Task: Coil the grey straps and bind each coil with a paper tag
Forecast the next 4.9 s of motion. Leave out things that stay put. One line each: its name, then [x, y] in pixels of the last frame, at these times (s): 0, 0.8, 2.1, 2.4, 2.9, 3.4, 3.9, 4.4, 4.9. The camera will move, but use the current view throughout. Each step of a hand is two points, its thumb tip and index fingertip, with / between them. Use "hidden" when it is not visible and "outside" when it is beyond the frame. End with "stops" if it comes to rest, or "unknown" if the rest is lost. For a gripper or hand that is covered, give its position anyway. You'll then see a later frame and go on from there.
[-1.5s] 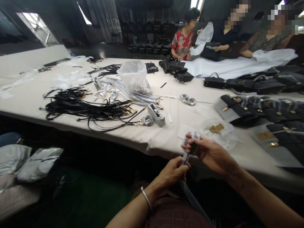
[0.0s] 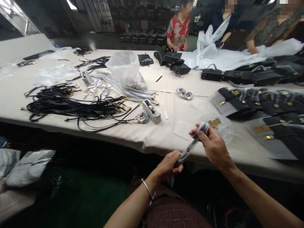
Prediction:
grey strap with gold clasps: [196, 139] [185, 161] [187, 179] [189, 180] [194, 168] [193, 163] [192, 161] [193, 157] [159, 137]
left hand: [181, 152]/[184, 160] [180, 164]/[180, 162] [179, 171]/[179, 175] [177, 171]/[175, 177] [183, 174]/[180, 171] [185, 167]/[180, 166] [188, 169]/[182, 165] [194, 169]/[189, 158] [156, 143]/[157, 145]
right hand: [199, 129]/[198, 126] [184, 168]/[188, 169] [187, 166]/[191, 195] [187, 166]/[191, 192] [200, 150]/[197, 168] [200, 146]/[200, 160] [196, 142]/[196, 155] [193, 142]/[188, 148] [172, 135]/[170, 132]

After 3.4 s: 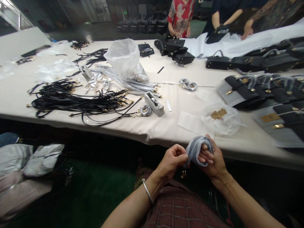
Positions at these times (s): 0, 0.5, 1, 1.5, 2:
grey strap with gold clasps: [199, 152] [197, 150] [198, 147] [162, 128] [161, 127]
left hand: [191, 156]/[184, 155] [194, 157]/[186, 155] [199, 158]/[194, 148] [160, 135]/[161, 136] [158, 134]/[160, 130]
right hand: [205, 135]/[206, 149] [201, 132]/[201, 145] [198, 133]/[192, 138] [175, 127]/[174, 124] [163, 138]/[159, 129]

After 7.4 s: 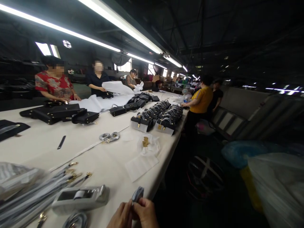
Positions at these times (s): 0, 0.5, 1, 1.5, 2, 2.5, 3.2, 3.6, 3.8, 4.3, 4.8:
grey strap with gold clasps: [138, 196] [141, 199] [129, 210] outside outside outside outside outside [101, 223] [115, 213] outside
white paper tag: hidden [138, 200] [125, 219] outside outside outside outside outside outside [110, 220] hidden
grey tape dispenser: [81, 198] [81, 198] [81, 198] [81, 198] [81, 198] [81, 212] stops
right hand: [130, 202]/[133, 207] [137, 204]/[136, 207] [124, 217]/[126, 221] [116, 204]/[118, 207] [98, 195]/[101, 200] [93, 212]/[96, 212] [113, 213]/[117, 212] outside outside [108, 221]/[115, 219] outside/[97, 218]

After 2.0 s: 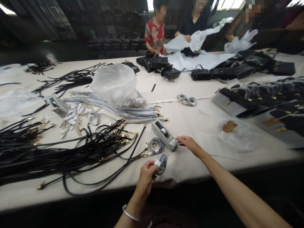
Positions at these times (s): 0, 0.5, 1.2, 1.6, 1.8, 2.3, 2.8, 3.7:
grey strap with gold clasps: [161, 164] [159, 157] [164, 156] [173, 155] [178, 155] [188, 159] [170, 156] [141, 131]
white paper tag: [158, 163] [156, 157] [159, 157] [172, 159] [177, 159] [187, 161] hidden hidden
left hand: [159, 165]/[157, 165] [156, 159]/[154, 159] [160, 159]/[158, 158] [175, 163]/[170, 160] [180, 163]/[176, 161] [190, 166]/[186, 163] [172, 169]/[171, 162] [129, 148]/[131, 145]
right hand: [176, 137]/[176, 140] [171, 143]/[171, 144] [181, 155]/[183, 157] [176, 164]/[178, 168] [181, 161]/[182, 165] [186, 161]/[188, 163] [169, 159]/[173, 149] [149, 119]/[148, 121]

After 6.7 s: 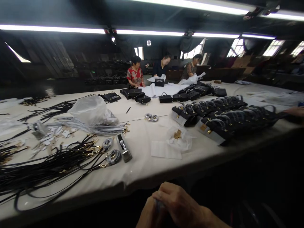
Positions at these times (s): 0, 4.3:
grey strap with gold clasps: [159, 203] [187, 182]
left hand: [164, 208]/[164, 203] [179, 200]/[176, 194]
right hand: [163, 203]/[154, 203] [187, 197]/[187, 191]

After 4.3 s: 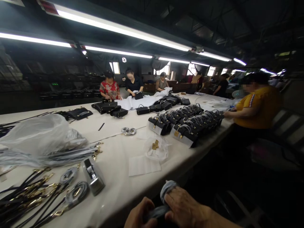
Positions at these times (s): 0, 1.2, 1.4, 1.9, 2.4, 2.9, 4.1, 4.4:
grey strap with gold clasps: [165, 196] [159, 168] [156, 174] [158, 192] [154, 212] [162, 206] [159, 205] [154, 204]
left hand: [157, 222]/[154, 216] [160, 185]/[161, 185] [161, 183]/[163, 191] [153, 218]/[152, 208] [148, 214]/[148, 217] [143, 201]/[147, 207] [154, 210]/[157, 200] [149, 208]/[153, 198]
right hand: [165, 215]/[165, 207] [162, 155]/[157, 155] [153, 178]/[149, 171] [160, 207]/[157, 200] [151, 212]/[164, 220] [157, 184]/[162, 212] [155, 181]/[156, 192] [152, 180]/[151, 193]

